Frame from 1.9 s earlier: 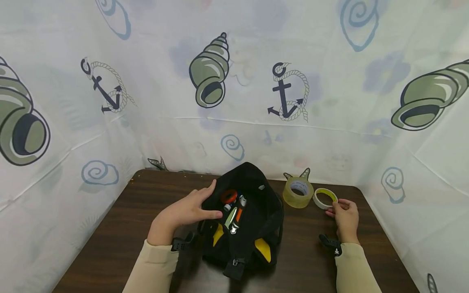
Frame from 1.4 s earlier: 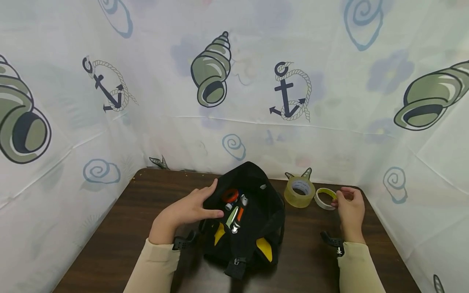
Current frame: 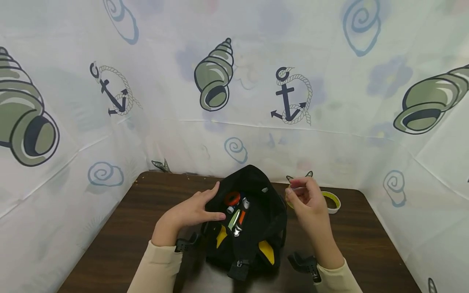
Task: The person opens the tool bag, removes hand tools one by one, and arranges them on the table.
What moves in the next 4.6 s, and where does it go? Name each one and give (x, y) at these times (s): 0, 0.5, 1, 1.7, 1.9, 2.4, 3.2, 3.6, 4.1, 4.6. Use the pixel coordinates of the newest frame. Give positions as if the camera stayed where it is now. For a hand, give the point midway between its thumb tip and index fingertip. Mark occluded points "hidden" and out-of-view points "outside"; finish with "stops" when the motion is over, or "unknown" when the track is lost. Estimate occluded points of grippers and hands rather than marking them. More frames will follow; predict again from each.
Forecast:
small orange tape roll: (232, 199) (232, 199) (232, 199) (232, 199) (232, 199) (233, 199) (232, 203) (234, 203) (240, 195) (248, 197)
right hand: (282, 187) (250, 191) (236, 185) (230, 191) (230, 192) (228, 196) (228, 198) (229, 201) (234, 192) (241, 192)

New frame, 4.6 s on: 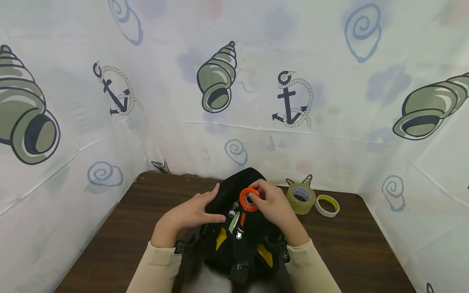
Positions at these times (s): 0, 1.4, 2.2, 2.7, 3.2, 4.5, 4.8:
small orange tape roll: (250, 199) (323, 187) (350, 188) (358, 201) (355, 215) (349, 210) (351, 210)
right hand: (242, 193) (320, 183) (349, 186) (357, 198) (354, 212) (351, 207) (356, 197)

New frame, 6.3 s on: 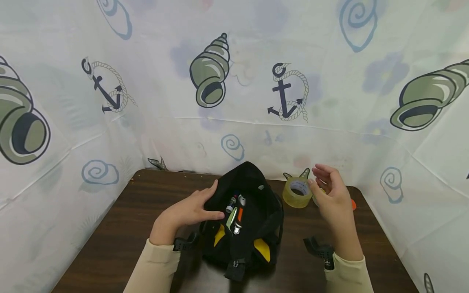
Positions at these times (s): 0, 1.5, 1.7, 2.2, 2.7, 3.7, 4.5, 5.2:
black and orange utility knife: (240, 214) (240, 214) (240, 214) (241, 214) (240, 213) (240, 215) (238, 211) (247, 194)
right hand: (305, 172) (233, 196) (234, 198) (236, 201) (234, 202) (235, 206) (232, 204) (241, 180)

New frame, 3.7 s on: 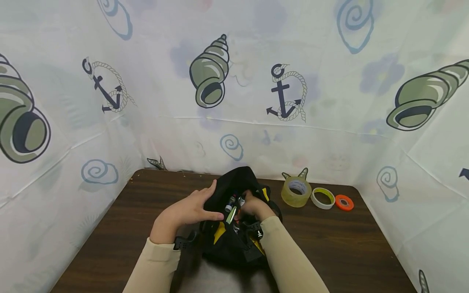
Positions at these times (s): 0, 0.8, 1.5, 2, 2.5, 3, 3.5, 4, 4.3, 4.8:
black and orange utility knife: (239, 214) (237, 210) (247, 192) (262, 194) (279, 204) (302, 219) (301, 230) stops
right hand: (234, 205) (231, 203) (240, 179) (258, 181) (274, 190) (298, 203) (297, 217) (294, 218) stops

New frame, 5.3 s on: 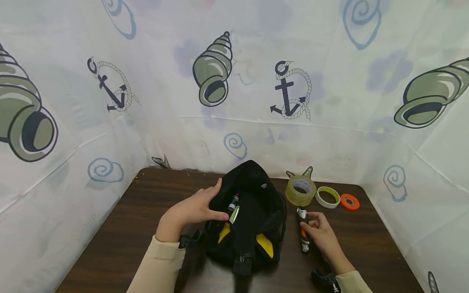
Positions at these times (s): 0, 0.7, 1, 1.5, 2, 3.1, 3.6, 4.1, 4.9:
black and orange utility knife: (303, 230) (309, 224) (308, 224) (308, 223) (305, 226) (305, 216) stops
right hand: (298, 218) (300, 217) (300, 217) (300, 217) (301, 218) (282, 201) (259, 194) (239, 182) (233, 198)

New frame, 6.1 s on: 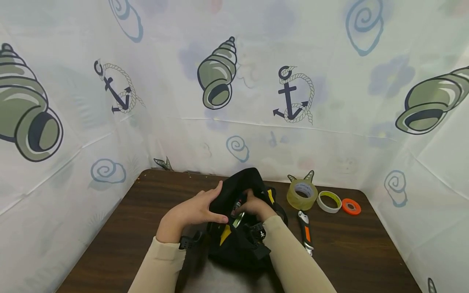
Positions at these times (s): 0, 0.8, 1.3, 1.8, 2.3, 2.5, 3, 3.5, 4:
glue stick with blue cap: (238, 204) (240, 206) (238, 207) (240, 202) (244, 200) (245, 199) (250, 198) (260, 208) (287, 212)
right hand: (233, 202) (236, 201) (230, 201) (236, 197) (237, 191) (239, 191) (243, 190) (256, 202) (284, 206)

